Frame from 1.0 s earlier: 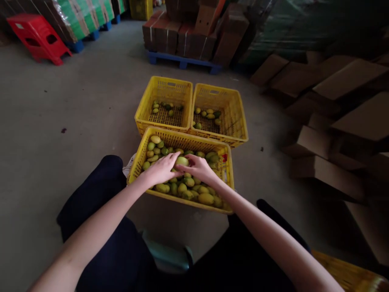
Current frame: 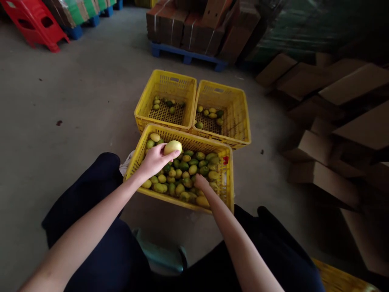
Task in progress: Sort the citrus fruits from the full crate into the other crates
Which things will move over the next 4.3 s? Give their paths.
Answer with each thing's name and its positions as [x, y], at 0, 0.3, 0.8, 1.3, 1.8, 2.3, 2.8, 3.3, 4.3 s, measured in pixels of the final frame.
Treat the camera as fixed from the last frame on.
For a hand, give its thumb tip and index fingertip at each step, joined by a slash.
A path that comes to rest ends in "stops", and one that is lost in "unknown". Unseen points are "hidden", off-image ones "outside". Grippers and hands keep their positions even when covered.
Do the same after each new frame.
small smooth yellow-green lemon: [173, 148] [170, 144] [184, 149] [209, 158] [211, 173] [214, 179] [209, 171] [198, 166] [196, 165]
large bumpy yellow-green lemon: hidden hidden [223, 157] [234, 168] [234, 176] [237, 180] [233, 176] [215, 178] [209, 172]
left hand: [180, 151]/[175, 149] [177, 147]/[172, 146] [192, 156]/[188, 149] [217, 177]/[213, 148] [205, 179]/[221, 161] [199, 175]/[229, 168] [210, 186]/[214, 151] [201, 151]/[196, 169] [204, 159]/[195, 164]
right hand: [190, 180]/[192, 176] [192, 181]/[193, 176] [226, 160]/[225, 155] [221, 178]/[237, 159] [220, 180]/[248, 168] [224, 183]/[259, 174] [217, 182]/[246, 166] [219, 166]/[207, 174] [210, 163]/[204, 170]

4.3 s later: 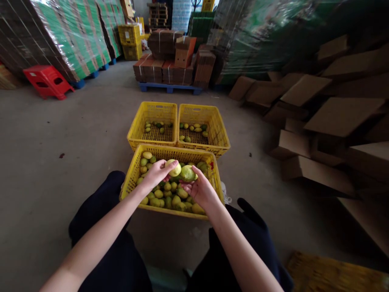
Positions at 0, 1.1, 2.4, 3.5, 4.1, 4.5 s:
small smooth yellow-green lemon: [174, 168] [166, 169] [166, 178] [188, 176] [186, 183] [187, 189]
large bumpy yellow-green lemon: [188, 174] [189, 179] [173, 165] [164, 167] [163, 176] [164, 183]
left hand: [179, 162]/[175, 168] [164, 156]/[169, 160] unknown
right hand: [188, 166]/[183, 172] [192, 166]/[187, 170] [160, 185]/[165, 168] [193, 164]/[188, 168] [189, 170]/[181, 176] [188, 176]/[180, 185]

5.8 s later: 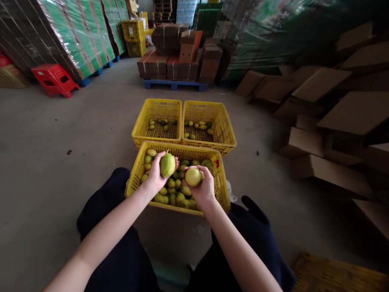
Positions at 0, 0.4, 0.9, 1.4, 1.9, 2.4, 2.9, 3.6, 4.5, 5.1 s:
small smooth yellow-green lemon: [193, 177] [193, 177] [193, 177] [190, 174] [194, 181] [194, 185] [194, 184] [194, 183] stops
large bumpy yellow-green lemon: [168, 165] [169, 166] [167, 170] [167, 166] [170, 175] [171, 182] [171, 182] [171, 180] [170, 174] [169, 172]
left hand: [165, 152]/[170, 154] [165, 153]/[173, 154] [165, 157]/[170, 157] [164, 154]/[173, 153] [176, 157]/[180, 171] [178, 168]/[182, 180] [176, 167]/[181, 178] [177, 165]/[181, 175] [174, 158]/[177, 166] [172, 156]/[176, 164]
right hand: [196, 166]/[193, 168] [198, 160]/[190, 168] [198, 165]/[193, 168] [189, 161]/[189, 165] [201, 161]/[190, 175] [198, 167]/[188, 179] [196, 167]/[189, 178] [196, 167]/[190, 178] [199, 166]/[195, 174] [198, 166]/[195, 173]

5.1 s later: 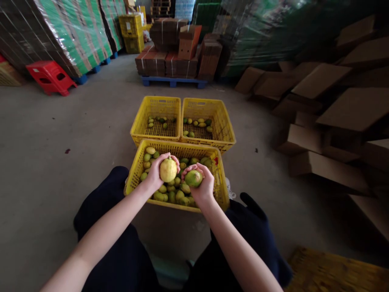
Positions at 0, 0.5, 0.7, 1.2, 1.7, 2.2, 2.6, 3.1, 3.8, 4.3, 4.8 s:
small smooth yellow-green lemon: [193, 178] [194, 179] [193, 179] [193, 179] [193, 165] [177, 161] [159, 159] [162, 164] [166, 163] [170, 158] [175, 163]
large bumpy yellow-green lemon: [168, 170] [169, 171] [170, 172] [169, 170] [167, 168] [170, 172] [179, 173] [175, 174] [180, 169] [193, 166] [189, 166]
left hand: [170, 153]/[174, 161] [171, 150]/[174, 163] [173, 153]/[176, 163] [171, 154]/[173, 160] [167, 155]/[174, 152] unknown
right hand: [197, 163]/[194, 170] [196, 164]/[194, 170] [196, 164]/[194, 170] [195, 164]/[194, 170] [195, 163]/[195, 159] [165, 180]/[170, 160] [172, 182]/[180, 166] [173, 180]/[177, 168] [174, 173]/[181, 157] [198, 157]/[189, 163] [193, 159]/[183, 166]

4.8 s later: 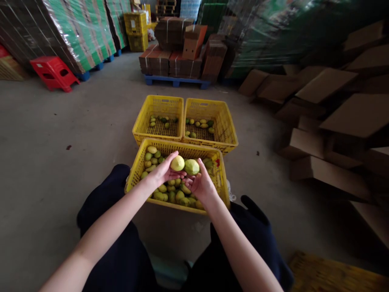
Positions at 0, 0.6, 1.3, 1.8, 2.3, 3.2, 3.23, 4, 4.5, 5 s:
small smooth yellow-green lemon: [177, 164] [179, 156] [177, 158] [178, 153] [177, 152] [177, 153] [177, 153] [177, 153] [181, 156] [184, 158]
large bumpy yellow-green lemon: [191, 167] [194, 160] [192, 164] [191, 162] [191, 160] [190, 162] [190, 162] [190, 163] [199, 158] [200, 159]
left hand: [178, 152]/[185, 166] [184, 160]/[178, 148] [176, 151]/[179, 153] [177, 153]/[174, 150] [171, 149]/[172, 148] [173, 152]/[174, 151] [172, 151]/[173, 150] [180, 155]/[179, 150] [185, 166]/[182, 147] [187, 167]/[186, 150]
right hand: [195, 160]/[186, 167] [191, 164]/[197, 155] [193, 161]/[190, 160] [197, 161]/[193, 160] [201, 159]/[197, 159] [196, 161]/[194, 161] [196, 161]/[194, 161] [190, 162]/[187, 162] [192, 163]/[202, 153] [193, 163]/[203, 152]

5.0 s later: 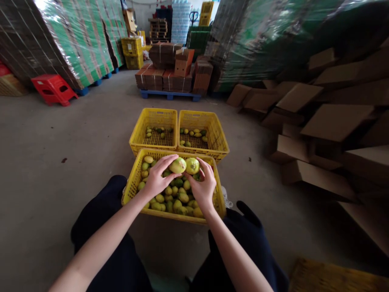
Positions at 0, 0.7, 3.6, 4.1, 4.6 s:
large bumpy yellow-green lemon: [192, 166] [183, 173] hidden [194, 140] hidden
left hand: [180, 174]/[179, 157] [171, 157]/[172, 164] [153, 197]/[153, 199] stops
right hand: [186, 170]/[195, 159] [185, 167]/[182, 169] unknown

